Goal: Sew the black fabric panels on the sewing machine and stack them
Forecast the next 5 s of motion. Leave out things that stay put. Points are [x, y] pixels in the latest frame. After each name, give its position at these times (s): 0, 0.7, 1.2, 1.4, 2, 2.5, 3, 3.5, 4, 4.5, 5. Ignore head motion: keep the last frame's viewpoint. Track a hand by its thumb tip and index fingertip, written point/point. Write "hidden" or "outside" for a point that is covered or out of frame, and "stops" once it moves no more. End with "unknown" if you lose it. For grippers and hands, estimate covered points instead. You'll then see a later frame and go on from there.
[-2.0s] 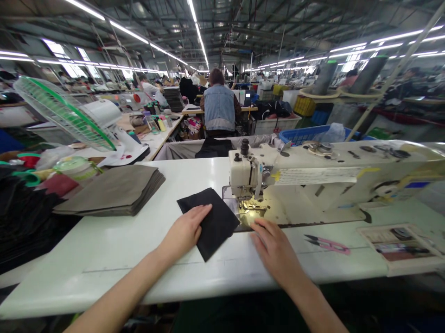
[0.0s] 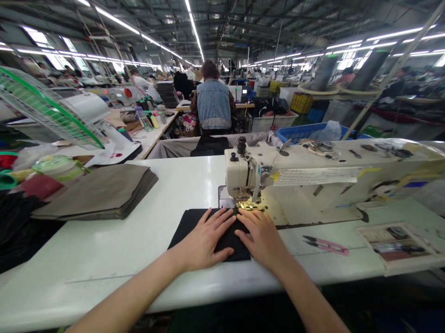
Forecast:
black fabric panel with olive-grey backing: [212, 233] [212, 229] [212, 226] [210, 226] [208, 202] [206, 192] [204, 192] [205, 172] hidden hidden hidden
black fabric panel with olive-grey backing: [99, 189] [99, 189] [99, 189] [99, 189] [99, 189] [99, 189] [99, 189] [99, 189] [90, 193] [76, 196] [219, 259]
left hand: [231, 251]/[239, 219] [231, 247]/[239, 216] [229, 247]/[240, 223] [225, 263]/[246, 251] [227, 230]/[238, 220] [226, 214]/[236, 207] [227, 214]/[236, 205] [212, 216]/[208, 196] [132, 196]/[128, 193] [122, 193]/[120, 199] outside
right hand: [239, 231]/[235, 218] [243, 233]/[238, 222] [244, 238]/[239, 229] [250, 261]/[243, 250] [243, 223]/[240, 221] [244, 227]/[241, 220] [245, 231]/[242, 223] [245, 236]/[243, 226] [245, 242]/[244, 228] [245, 240]/[243, 228] [257, 297]/[237, 286]

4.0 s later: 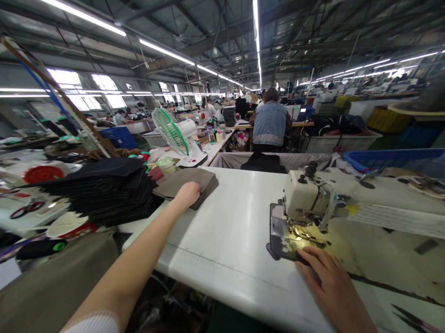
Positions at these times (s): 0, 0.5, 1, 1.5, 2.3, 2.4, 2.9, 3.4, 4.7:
black fabric panel with olive-grey backing: [184, 182] [181, 183] [276, 268] [273, 250] [274, 256] [274, 256] [272, 258] [271, 251] [277, 256]
left hand: [203, 190]/[201, 188] [201, 187]/[199, 190] outside [257, 229]/[249, 237] [249, 239]/[244, 247] [249, 240]/[243, 248] [246, 239]/[241, 250] [244, 235]/[241, 243] [252, 236]/[245, 243]
right hand: [298, 266]/[297, 252] [299, 264]/[297, 250] outside/[289, 307] [295, 257]/[296, 247] [301, 257]/[296, 255] [301, 258]/[295, 255] [299, 260]/[291, 256] [301, 261]/[293, 256] [302, 255]/[297, 255]

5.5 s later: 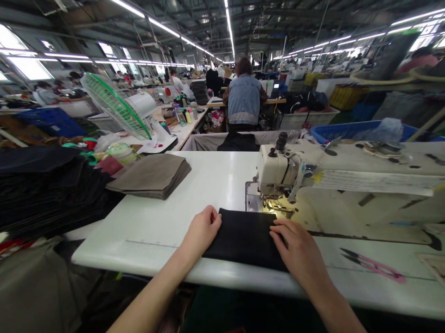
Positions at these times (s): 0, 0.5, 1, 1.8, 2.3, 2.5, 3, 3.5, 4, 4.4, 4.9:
black fabric panel with olive-grey backing: [245, 237] [246, 238] [245, 235] [237, 220] [238, 218] [238, 216] [238, 214] [235, 189] [234, 185] [232, 190] [222, 193]
left hand: [217, 215]/[216, 221] [218, 217]/[217, 220] [241, 231]/[242, 214] [261, 239]/[265, 210] [262, 238]/[267, 210] [262, 236]/[266, 207] [256, 255]/[273, 245] [255, 217]/[266, 211] [254, 209]/[262, 202] [246, 207]/[251, 195] [207, 183]/[205, 167]
right hand: [274, 230]/[270, 231] [274, 230]/[270, 230] [259, 235]/[253, 220] [270, 226]/[264, 215] [270, 225]/[263, 214] [270, 223]/[263, 212] [276, 250]/[268, 237] [269, 216]/[265, 212] [273, 227]/[268, 218] [280, 234]/[276, 224] [280, 235]/[276, 227]

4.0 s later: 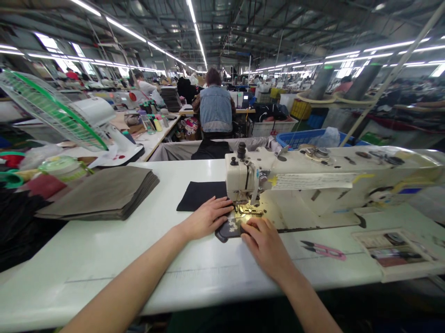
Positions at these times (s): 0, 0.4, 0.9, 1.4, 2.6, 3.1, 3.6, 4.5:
black fabric panel with olive-grey backing: [206, 196] [204, 201] [193, 206] [207, 235] [211, 229] [210, 221] [207, 199] [202, 200]
left hand: [227, 218]/[235, 210] [219, 218]/[225, 204] [175, 198]/[172, 180] [202, 255]/[216, 228] [230, 236]/[237, 217] [227, 257]/[241, 245] [226, 222]/[236, 215] [220, 219]/[224, 212]
right hand: [245, 234]/[240, 225] [251, 240]/[247, 231] [251, 240]/[248, 233] [219, 245]/[214, 227] [242, 234]/[235, 224] [247, 251]/[240, 242] [241, 223]/[238, 218] [244, 238]/[241, 228]

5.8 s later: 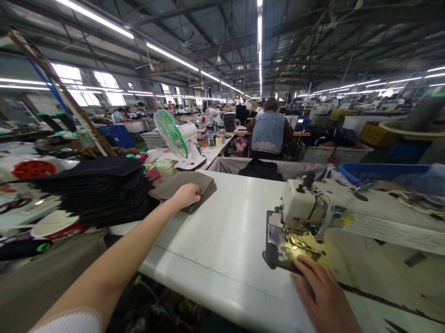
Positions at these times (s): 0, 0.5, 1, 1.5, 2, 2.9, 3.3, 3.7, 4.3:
black fabric panel with olive-grey backing: [181, 186] [203, 195] [279, 277] [273, 258] [275, 263] [273, 265] [268, 267] stops
left hand: [203, 192]/[199, 194] [224, 220]/[226, 222] [253, 306]/[255, 310] [250, 238]/[243, 242] [244, 241]/[239, 244] [245, 239]/[240, 244] [238, 241]/[236, 247] [238, 241]/[238, 246] [263, 266]/[264, 243]
right hand: [293, 278]/[293, 262] [289, 282]/[286, 258] outside [297, 267]/[297, 249] [298, 271]/[289, 262] [296, 267]/[290, 262] [298, 269]/[291, 265] [297, 270]/[290, 265] [284, 272]/[277, 257]

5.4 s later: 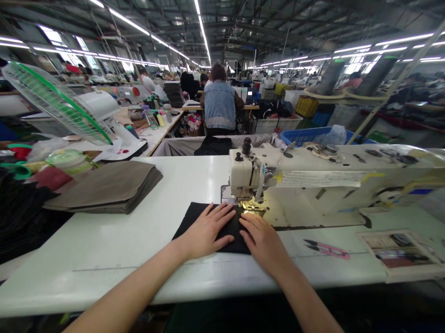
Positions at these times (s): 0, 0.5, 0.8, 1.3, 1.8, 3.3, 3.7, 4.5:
black fabric panel with olive-grey backing: [214, 227] [212, 225] [212, 211] [210, 192] [207, 192] [214, 235] [215, 227] [213, 223]
left hand: [233, 239]/[238, 212] [229, 260]/[245, 245] [229, 248]/[242, 234] [228, 216]/[238, 208] [228, 212]/[231, 196] [232, 238]/[239, 215] [229, 231]/[238, 211] [231, 265]/[246, 246]
right hand: [244, 230]/[237, 220] [249, 254]/[241, 241] [245, 242]/[239, 234] [242, 223]/[237, 217] [249, 236]/[243, 227] [242, 240]/[238, 225] [241, 234]/[237, 221] [250, 259]/[242, 245]

